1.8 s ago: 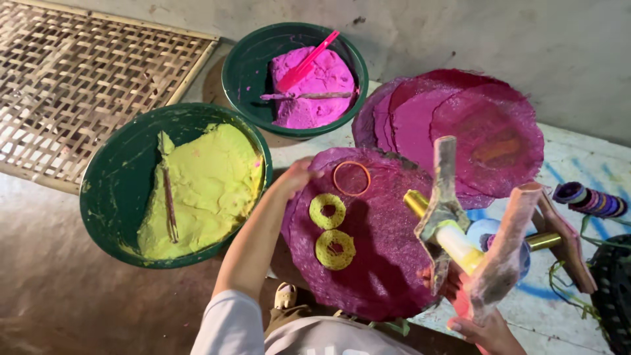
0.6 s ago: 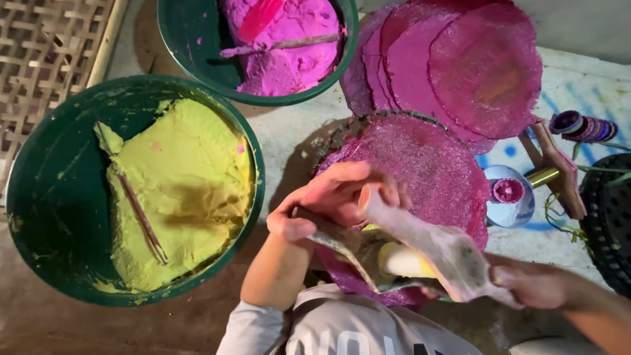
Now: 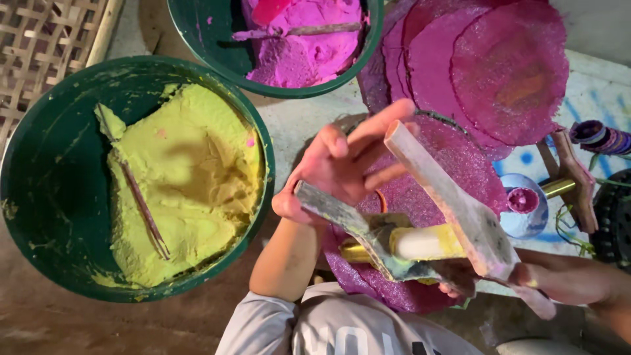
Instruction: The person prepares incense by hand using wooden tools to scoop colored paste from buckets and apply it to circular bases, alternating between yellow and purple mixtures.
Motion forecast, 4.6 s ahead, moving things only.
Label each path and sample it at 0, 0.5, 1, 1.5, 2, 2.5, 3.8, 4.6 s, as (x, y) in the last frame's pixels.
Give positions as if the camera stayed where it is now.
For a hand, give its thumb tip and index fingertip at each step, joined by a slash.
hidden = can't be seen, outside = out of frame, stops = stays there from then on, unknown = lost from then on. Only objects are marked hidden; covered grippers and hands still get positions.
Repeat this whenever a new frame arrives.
wooden press handle with brass barrel: (386, 248) (407, 244) (396, 218) (362, 208) (375, 195) (404, 216) (426, 192) (415, 152)
wooden press handle with white plunger: (478, 235) (491, 232) (450, 198) (403, 191) (415, 186) (452, 205) (475, 169) (441, 132)
left hand: (295, 210)/(339, 159) (341, 203)/(394, 171) (322, 154)/(356, 124) (294, 130)/(310, 127) (316, 109)/(338, 110) (336, 136)/(379, 122) (360, 96)/(405, 77) (351, 67)/(361, 71)
right hand: (536, 273)/(489, 263) (548, 260)/(496, 246) (505, 222)/(471, 228) (437, 211)/(422, 234) (443, 210)/(429, 227) (485, 230)/(462, 241) (505, 186)/(468, 214) (472, 152)/(473, 187)

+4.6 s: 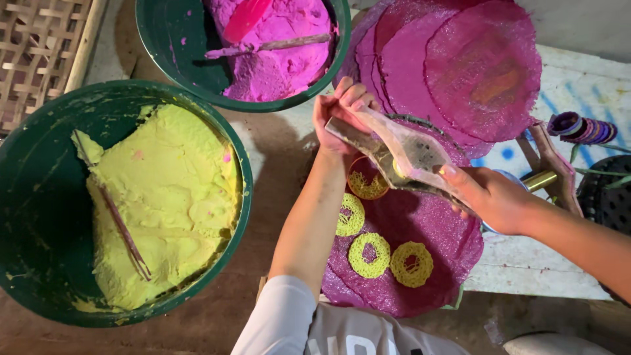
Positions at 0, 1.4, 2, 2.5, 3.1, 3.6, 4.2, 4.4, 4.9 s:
wooden press handle with brass barrel: (392, 173) (538, 199) (441, 151) (426, 145) (418, 147) (564, 201) (584, 250) (564, 235) outside
wooden press handle with white plunger: (416, 153) (595, 213) (470, 132) (448, 130) (441, 133) (602, 213) (610, 271) (595, 251) outside
orange plastic ring: (369, 177) (406, 145) (410, 147) (410, 147) (410, 147) (402, 151) (408, 203) (389, 209) (382, 225)
left hand: (325, 95)/(335, 97) (404, 172)/(405, 104) (374, 58)/(400, 71) (365, 73)/(376, 80) (366, 67)/(381, 77) (400, 177)/(404, 114) (397, 236)/(395, 209) (384, 238)/(378, 216) outside/(335, 317)
right hand: (447, 171)/(452, 203) (616, 266)/(521, 243) (497, 146)/(480, 182) (475, 140)/(482, 176) (468, 147)/(467, 172) (614, 252)/(528, 234) (605, 307)/(531, 278) (590, 296)/(518, 267) outside/(391, 341)

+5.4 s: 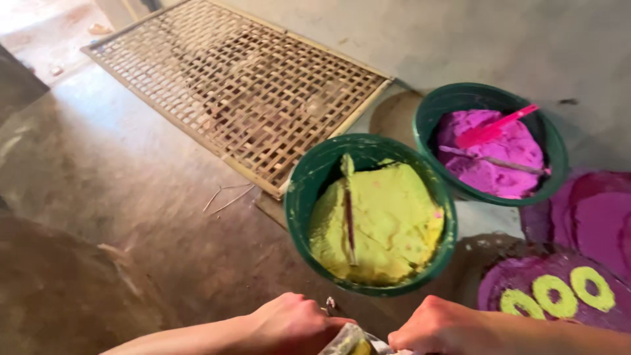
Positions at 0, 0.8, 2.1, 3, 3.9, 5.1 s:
wooden press handle with brass barrel: (347, 341) (244, 181) (283, 177) (318, 183) (301, 186) (291, 179)
wooden press handle with white plunger: (383, 348) (247, 127) (290, 135) (343, 141) (326, 156) (322, 135)
wooden stick with yellow paste: (349, 215) (341, 210) (392, 211) (420, 176) (455, 212) (446, 199)
left hand: (329, 344)/(351, 331) (270, 191)/(266, 179) (292, 169)/(284, 149) (329, 187)/(323, 150) (321, 201)/(322, 168) (312, 184)/(306, 134)
right hand: outside/(428, 350) (330, 208)/(340, 178) (401, 215)/(383, 202) (374, 184)/(363, 173) (394, 215)/(377, 197) (395, 197)/(377, 181)

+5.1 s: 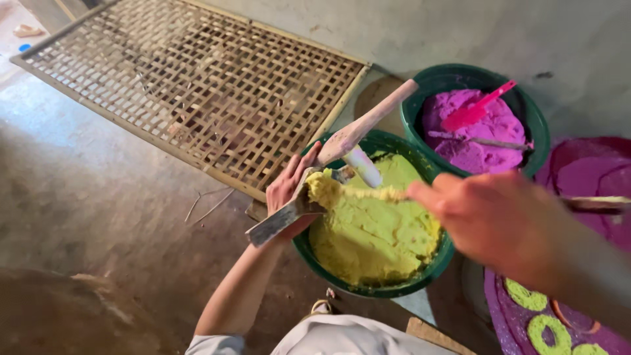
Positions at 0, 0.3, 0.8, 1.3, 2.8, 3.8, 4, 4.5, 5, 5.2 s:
wooden press handle with brass barrel: (311, 197) (320, 202) (318, 200) (298, 178) outside outside outside outside outside outside
wooden press handle with white plunger: (338, 146) (346, 160) (351, 159) (310, 115) outside outside outside outside outside outside
wooden stick with yellow paste: (478, 199) (425, 206) (408, 203) (364, 206) (346, 225) stops
left hand: (333, 199)/(322, 147) (334, 200)/(334, 163) (335, 198)/(338, 161) (312, 164)/(298, 137) outside outside outside (615, 212)/outside (613, 218)/(627, 220) (623, 207)/outside
right hand: (440, 209)/(414, 192) (397, 217)/(382, 202) (378, 211)/(366, 193) (363, 216)/(352, 188) outside outside outside outside outside outside

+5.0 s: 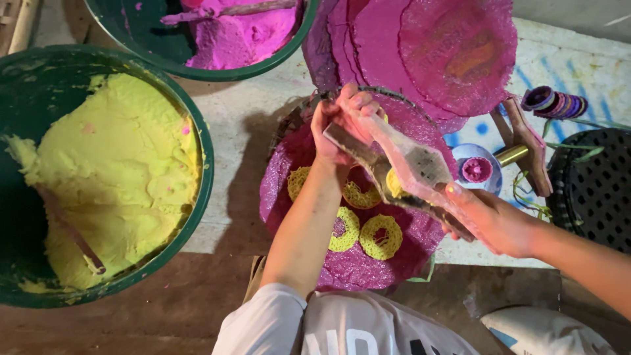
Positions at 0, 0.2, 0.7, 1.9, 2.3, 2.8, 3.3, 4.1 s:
wooden press handle with brass barrel: (385, 182) (381, 170) (399, 188) (519, 227) (512, 229) (429, 192) (399, 149) (407, 152)
wooden press handle with white plunger: (422, 168) (415, 158) (436, 172) (574, 254) (561, 261) (472, 178) (429, 135) (437, 142)
orange plastic ring: (362, 187) (362, 187) (362, 187) (387, 180) (395, 162) (403, 185) (411, 212) (411, 212)
left hand: (330, 102)/(341, 99) (329, 85)/(341, 86) (348, 93)/(377, 98) (388, 211)/(390, 142) (388, 171)/(387, 148) (368, 85)/(429, 74) (338, 72)/(350, 77) (361, 72)/(381, 79)
right hand: (449, 185)/(434, 213) (443, 184)/(431, 208) (465, 196)/(453, 227) (579, 298)/(495, 253) (569, 307)/(496, 260) (490, 189)/(451, 217) (454, 147)/(457, 187) (464, 159)/(461, 188)

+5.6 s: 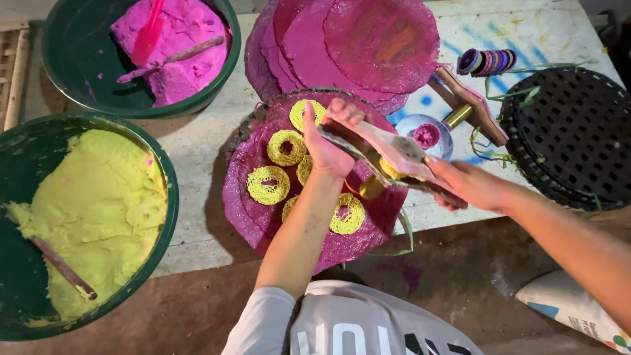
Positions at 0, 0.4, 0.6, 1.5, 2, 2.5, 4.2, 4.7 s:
wooden press handle with brass barrel: (383, 173) (370, 176) (376, 166) (456, 161) (497, 199) (503, 203) outside outside
wooden press handle with white plunger: (404, 153) (388, 160) (393, 153) (479, 161) (519, 201) (525, 206) outside outside
orange plastic ring: (363, 180) (363, 180) (363, 180) (364, 177) (365, 177) (366, 182) (199, 286) hidden
wooden stick with yellow paste: (57, 262) (57, 262) (57, 262) (57, 262) (57, 262) (57, 262) (57, 262) (56, 279)
left hand: (304, 101)/(336, 113) (300, 121)/(320, 131) (312, 114)/(327, 125) (355, 193)/(349, 181) (351, 183)/(347, 181) (359, 205)/(364, 147) outside outside
right hand: (431, 161)/(435, 199) (409, 166)/(425, 193) (416, 160)/(421, 173) (501, 190)/(466, 207) (531, 234)/(482, 228) (529, 238)/(485, 234) outside outside

